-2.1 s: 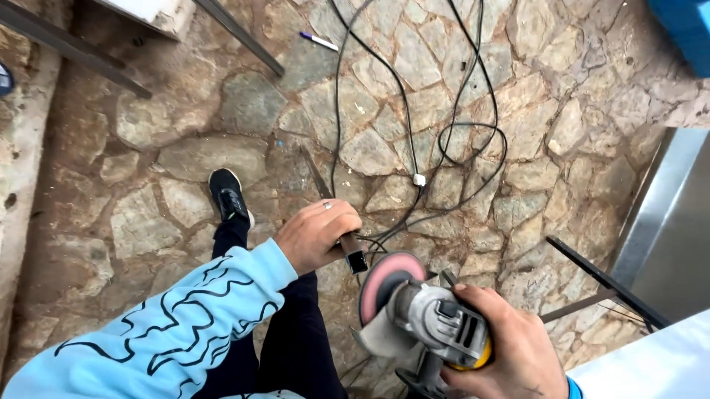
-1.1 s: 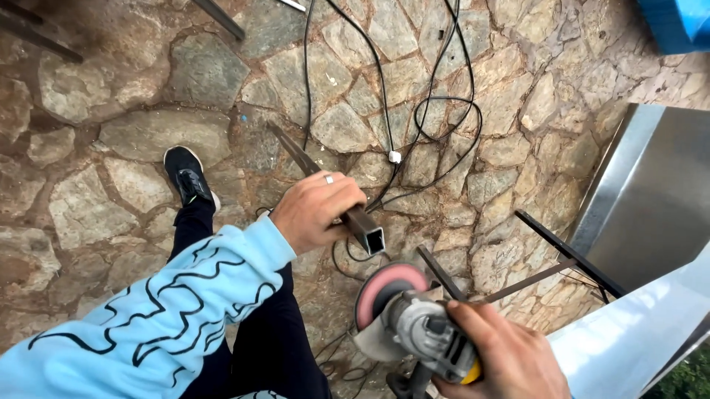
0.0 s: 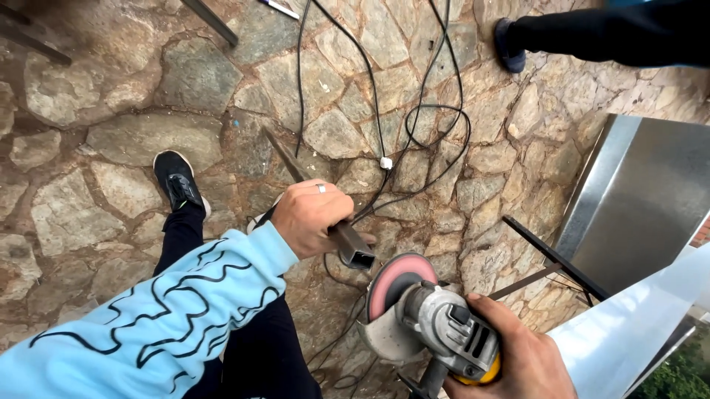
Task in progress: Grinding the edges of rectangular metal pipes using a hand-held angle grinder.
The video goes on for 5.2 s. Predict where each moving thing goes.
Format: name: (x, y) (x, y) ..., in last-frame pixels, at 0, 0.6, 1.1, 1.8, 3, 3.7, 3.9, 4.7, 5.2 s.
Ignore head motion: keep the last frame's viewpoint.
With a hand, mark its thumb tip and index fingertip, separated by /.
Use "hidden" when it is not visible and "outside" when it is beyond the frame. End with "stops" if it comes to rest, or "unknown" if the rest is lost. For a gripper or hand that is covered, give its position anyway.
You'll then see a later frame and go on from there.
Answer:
angle grinder with pink disc: (440, 324) (429, 321) (428, 326) (434, 311) (438, 332) (428, 313) (424, 305) (406, 329) (428, 330)
rectangular metal pipe: (319, 202) (328, 198) (331, 197) (333, 195) (333, 195) (340, 204) (336, 200) stops
left hand: (364, 243)/(343, 220) (380, 240)/(355, 218) (380, 236)/(357, 214) (353, 228)/(361, 200) (355, 228)/(360, 203) (368, 236)/(355, 209) (367, 239)/(357, 214) (373, 226)/(353, 205) (376, 224)/(358, 201)
right hand: (447, 368)/(473, 295) (437, 364)/(467, 289) (438, 367)/(465, 290) (445, 365)/(467, 279) (454, 380)/(474, 298) (429, 362)/(443, 281) (430, 356)/(447, 273) (417, 367)/(444, 297) (437, 372)/(465, 300)

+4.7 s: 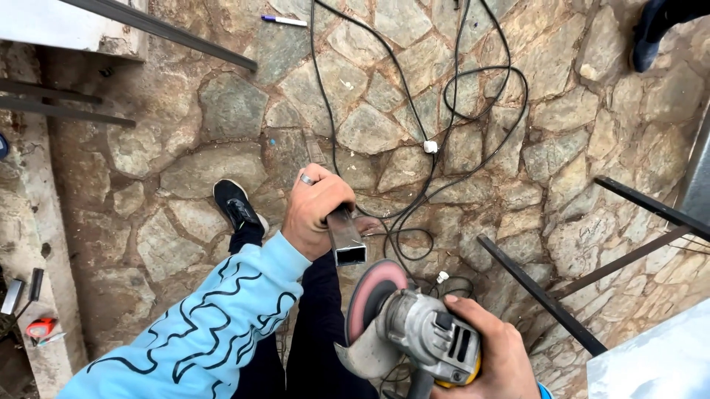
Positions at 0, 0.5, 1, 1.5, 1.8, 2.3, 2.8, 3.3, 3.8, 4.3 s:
angle grinder with pink disc: (422, 330) (443, 332) (434, 334) (451, 331) (450, 309) (439, 316) (446, 313) (438, 319) (433, 324) (440, 339)
left hand: (376, 226)/(349, 208) (377, 224)/(355, 203) (379, 224)/(358, 205) (376, 220)/(357, 205) (375, 222)/(354, 211) (360, 240)/(360, 202) (361, 233)/(360, 200) (365, 241)/(354, 197) (362, 240)/(357, 188) (360, 235)/(358, 196)
right hand: (438, 370)/(459, 296) (458, 376)/(479, 300) (448, 375)/(480, 302) (456, 378)/(488, 304) (466, 362)/(490, 278) (455, 368)/(480, 284) (458, 375)/(476, 284) (451, 376)/(468, 287) (445, 377)/(467, 293) (455, 388)/(475, 305)

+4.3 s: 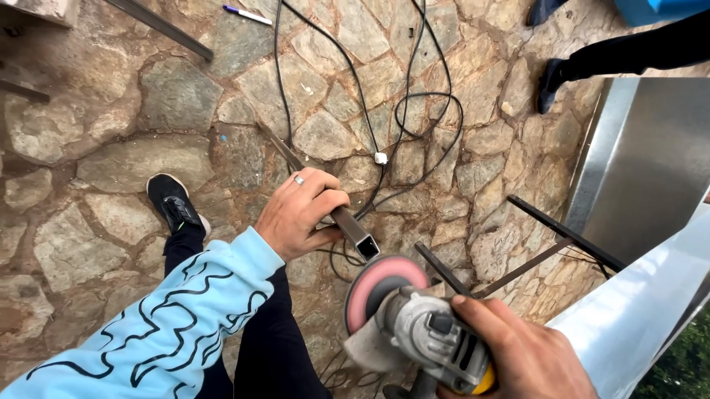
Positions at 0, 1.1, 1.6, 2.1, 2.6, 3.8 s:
angle grinder with pink disc: (426, 329) (432, 311) (428, 317) (429, 298) (413, 314) (384, 291)
left hand: (342, 235)/(345, 196) (344, 231)/(337, 210) (359, 221)/(337, 208) (352, 221)/(337, 212) (350, 218)/(336, 208) (338, 198)/(339, 181)
right hand: (440, 375)/(459, 294) (452, 364)/(465, 279) (444, 366)/(459, 283) (441, 349)/(453, 269) (416, 362)/(430, 278) (382, 338)/(423, 262)

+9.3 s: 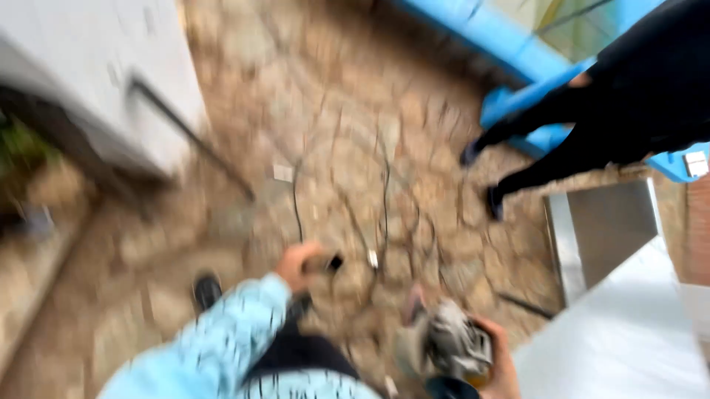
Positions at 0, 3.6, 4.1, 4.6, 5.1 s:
angle grinder with pink disc: (453, 338) (405, 321) (379, 302) (371, 323) (369, 288)
rectangular metal pipe: (316, 264) (257, 166) stops
rectangular metal pipe: hidden (204, 226) (300, 243) (307, 239) (308, 237)
left hand: (317, 256)/(322, 241) (215, 231)/(192, 213) (304, 250)/(306, 228) (308, 237)/(310, 217) (315, 235)/(312, 210)
right hand: (444, 368)/(472, 310) (421, 345)/(419, 312) (396, 335)/(394, 273) (380, 347)/(389, 303) (365, 315)/(385, 261)

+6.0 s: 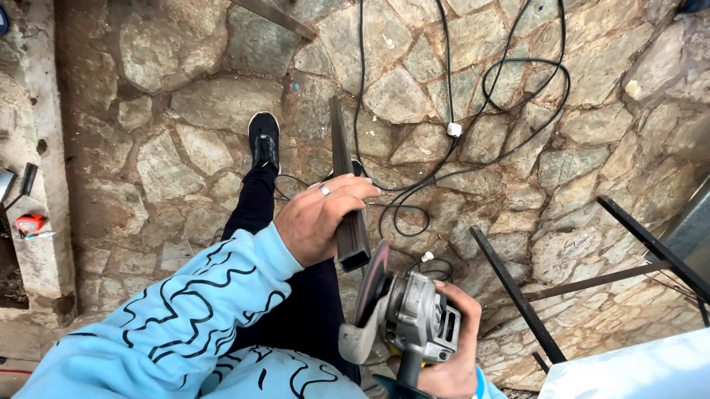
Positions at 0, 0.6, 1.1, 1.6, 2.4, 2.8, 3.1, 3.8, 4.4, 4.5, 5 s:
angle grinder with pink disc: (414, 317) (419, 320) (434, 324) (438, 324) (418, 346) (423, 339) (465, 336) (465, 349) (451, 356) (438, 354) (446, 351)
rectangular metal pipe: (346, 191) (348, 189) (348, 195) (339, 207) (343, 204) (344, 207) (346, 208) (352, 228) (356, 223) stops
left hand: (358, 221)/(359, 199) (364, 229)/(366, 203) (364, 230)/(363, 205) (366, 242)/(358, 227) (362, 251)/(368, 225) (362, 254)/(371, 225) (360, 253)/(373, 221) (360, 274)/(378, 255) (367, 273)/(383, 258) (369, 274)/(385, 256) (374, 269)/(382, 248)
right hand: (398, 353)/(447, 286) (404, 362)/(457, 298) (412, 368)/(472, 303) (427, 373)/(488, 299) (416, 392)/(452, 317) (413, 384)/(450, 305) (443, 377)/(482, 303) outside/(499, 329) outside/(506, 339) outside/(491, 339) outside/(494, 335)

